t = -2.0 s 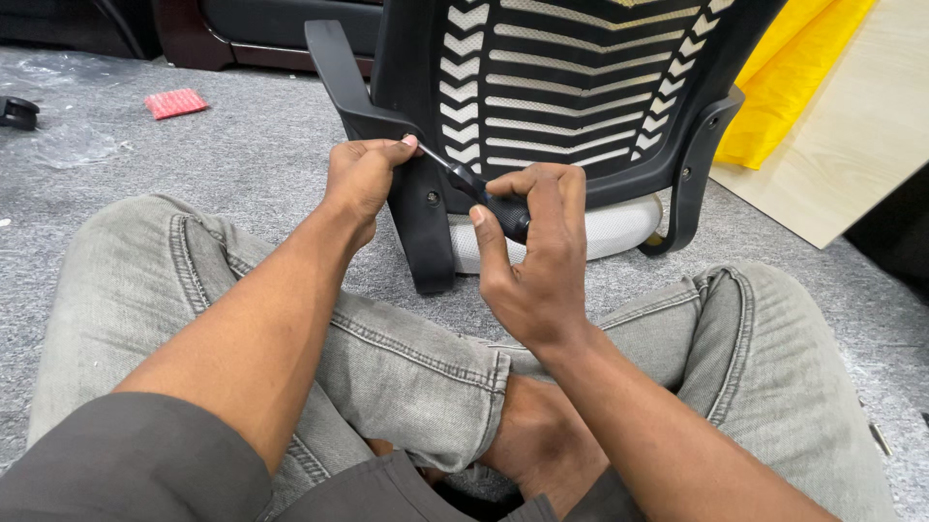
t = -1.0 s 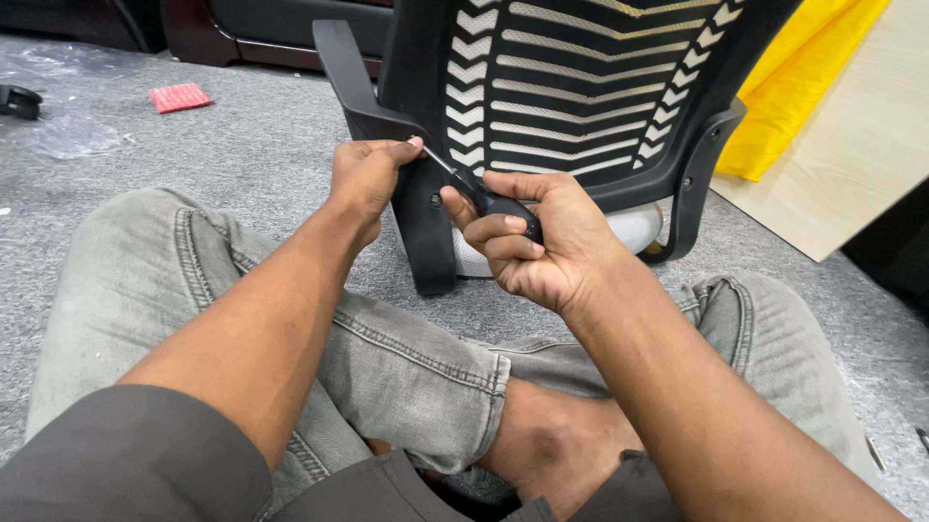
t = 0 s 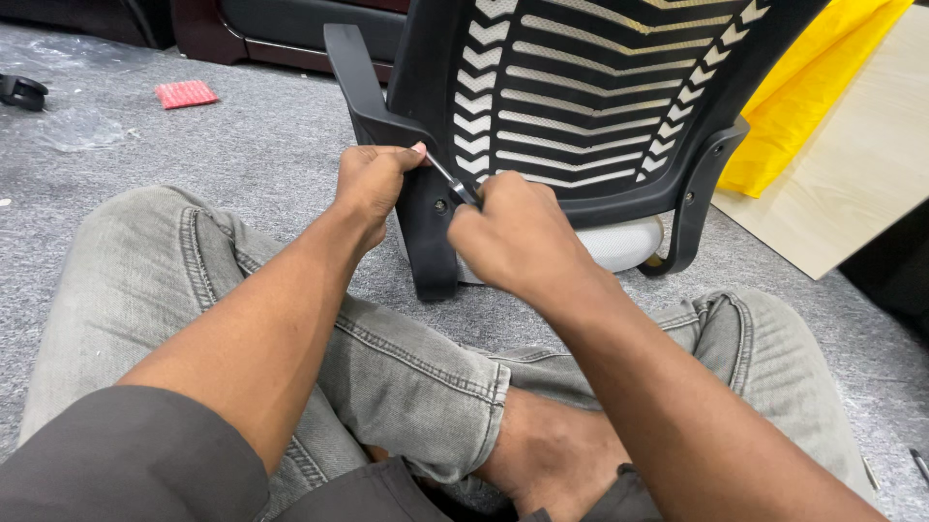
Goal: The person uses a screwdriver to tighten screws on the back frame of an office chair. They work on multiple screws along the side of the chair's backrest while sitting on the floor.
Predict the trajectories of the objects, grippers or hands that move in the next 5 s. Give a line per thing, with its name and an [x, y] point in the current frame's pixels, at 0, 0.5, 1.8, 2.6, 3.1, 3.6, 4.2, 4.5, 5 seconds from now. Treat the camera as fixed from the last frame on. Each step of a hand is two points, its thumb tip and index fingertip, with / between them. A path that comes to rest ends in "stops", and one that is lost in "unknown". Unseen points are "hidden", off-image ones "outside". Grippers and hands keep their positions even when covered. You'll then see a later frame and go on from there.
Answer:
right hand: [463, 213]/[480, 229] [476, 198]/[467, 199] [464, 221]/[461, 179] [489, 182]/[458, 193] [455, 234]/[458, 187] [464, 221]/[466, 198] [472, 223]/[467, 177] [479, 201]/[469, 188] [460, 229]/[453, 199]

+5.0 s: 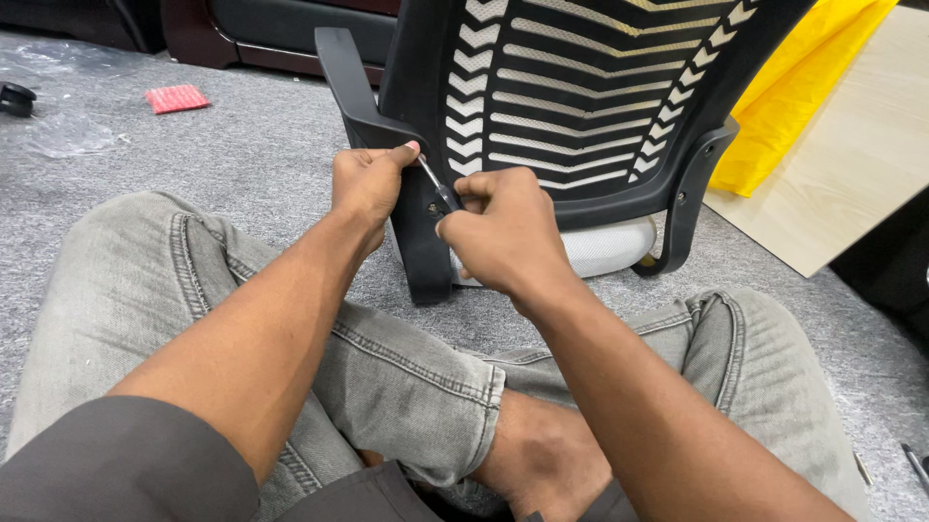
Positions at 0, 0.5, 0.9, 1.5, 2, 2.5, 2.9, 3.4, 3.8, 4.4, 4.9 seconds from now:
black-handled screwdriver: [453, 204] [459, 207] [477, 201] [466, 202] [461, 205] [466, 205] [481, 204] [471, 202] [462, 199] [473, 201] [464, 212]
right hand: [455, 232]/[447, 202] [470, 230]/[470, 198] [497, 191]/[478, 194] [485, 194]/[472, 193] [459, 236]/[465, 186] [475, 232]/[469, 184] [497, 193]/[478, 206] [484, 183]/[450, 191] [467, 236]/[456, 196] [483, 184]/[473, 189] [480, 194]/[462, 199]

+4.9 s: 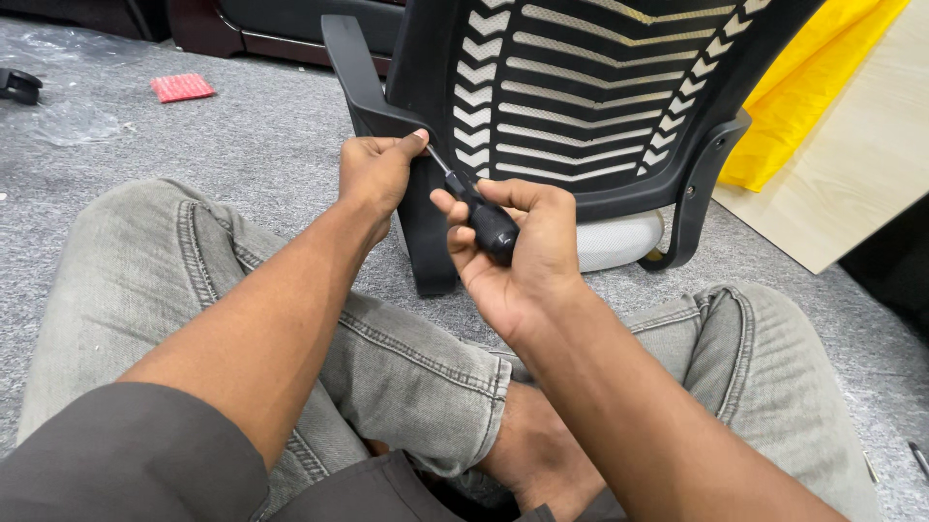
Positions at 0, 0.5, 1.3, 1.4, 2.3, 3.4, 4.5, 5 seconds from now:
right hand: [489, 184]/[470, 190] [464, 234]/[466, 189] [492, 197]/[472, 207] [495, 193]/[466, 201] [471, 236]/[474, 179] [491, 182]/[470, 189] [463, 231]/[457, 177] [472, 224]/[477, 188]

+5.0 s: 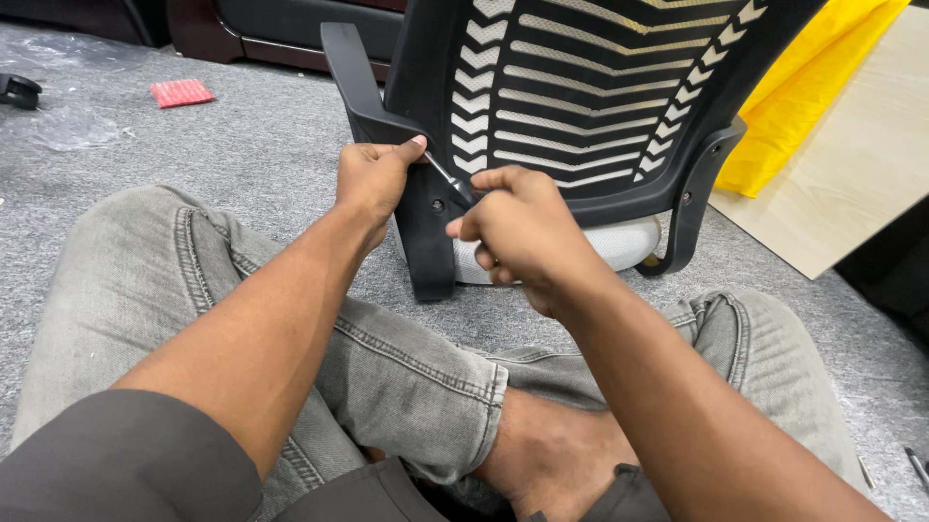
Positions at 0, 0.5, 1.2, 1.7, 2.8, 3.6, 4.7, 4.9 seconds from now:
right hand: [470, 229]/[476, 193] [488, 192]/[481, 186] [505, 189]/[484, 196] [444, 233]/[453, 195] [455, 204]/[444, 206] [468, 233]/[476, 186] [472, 213]/[461, 191] [486, 201]/[482, 199]

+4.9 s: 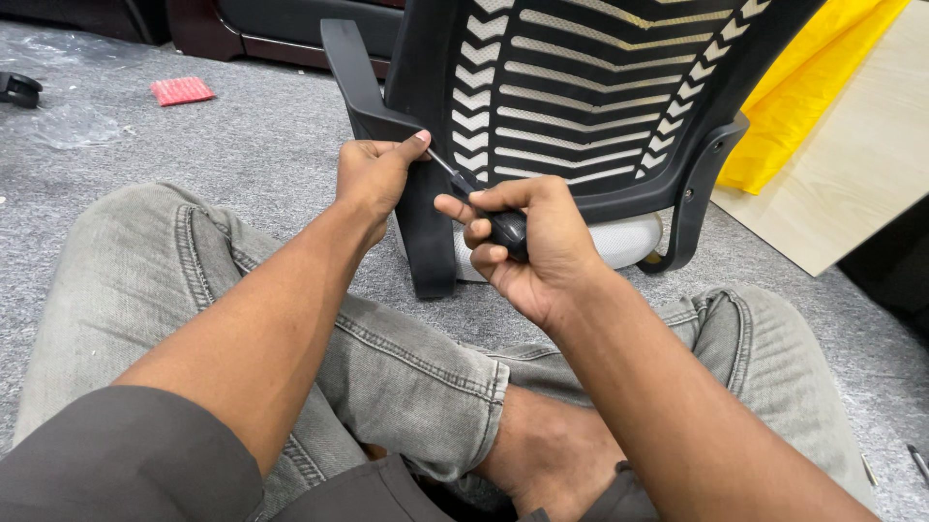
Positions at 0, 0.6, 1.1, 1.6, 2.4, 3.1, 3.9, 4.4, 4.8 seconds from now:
right hand: [484, 197]/[481, 195] [492, 194]/[475, 198] [464, 243]/[470, 167] [476, 229]/[469, 197] [473, 255]/[480, 196] [476, 255]/[480, 199] [467, 251]/[480, 181] [472, 229]/[479, 192] [478, 206]/[458, 204]

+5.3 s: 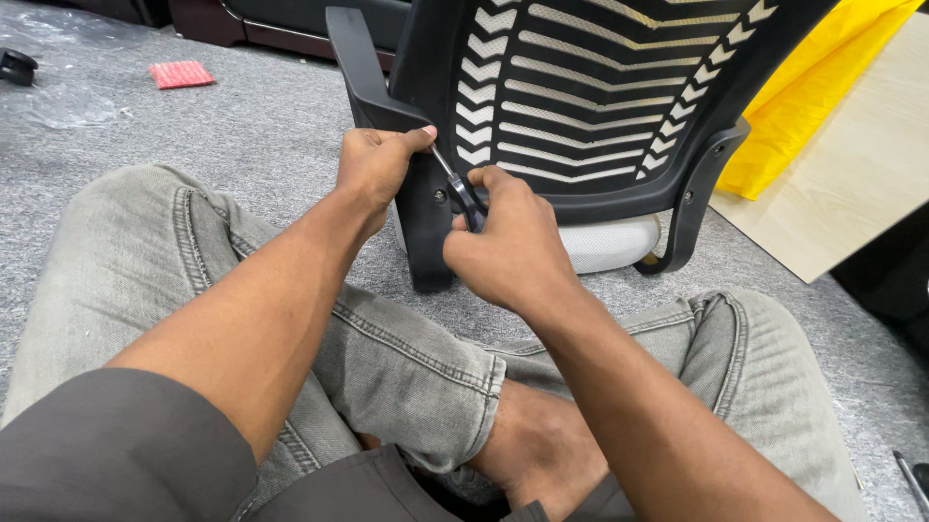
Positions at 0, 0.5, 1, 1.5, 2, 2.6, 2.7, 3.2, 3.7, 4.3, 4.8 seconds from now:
black-handled screwdriver: [466, 199] [468, 192] [464, 189] [460, 175] [475, 207] [495, 252] [494, 259] [491, 263] [490, 264] [505, 258] [494, 247]
left hand: [431, 132]/[430, 159] [428, 131]/[429, 157] [417, 133]/[429, 148] [417, 135]/[428, 148] [426, 136]/[431, 149] [411, 133]/[397, 160] [407, 134]/[378, 140] [442, 205]/[434, 197] [443, 205]/[432, 195] stops
right hand: [466, 226]/[479, 179] [473, 203]/[463, 204] [467, 233]/[477, 178] [494, 249]/[470, 174] [468, 235]/[479, 200] [498, 276]/[501, 248] [496, 281]/[493, 257] [495, 287]/[496, 263] [481, 292]/[489, 266] [505, 269]/[489, 254] [492, 261]/[486, 245]

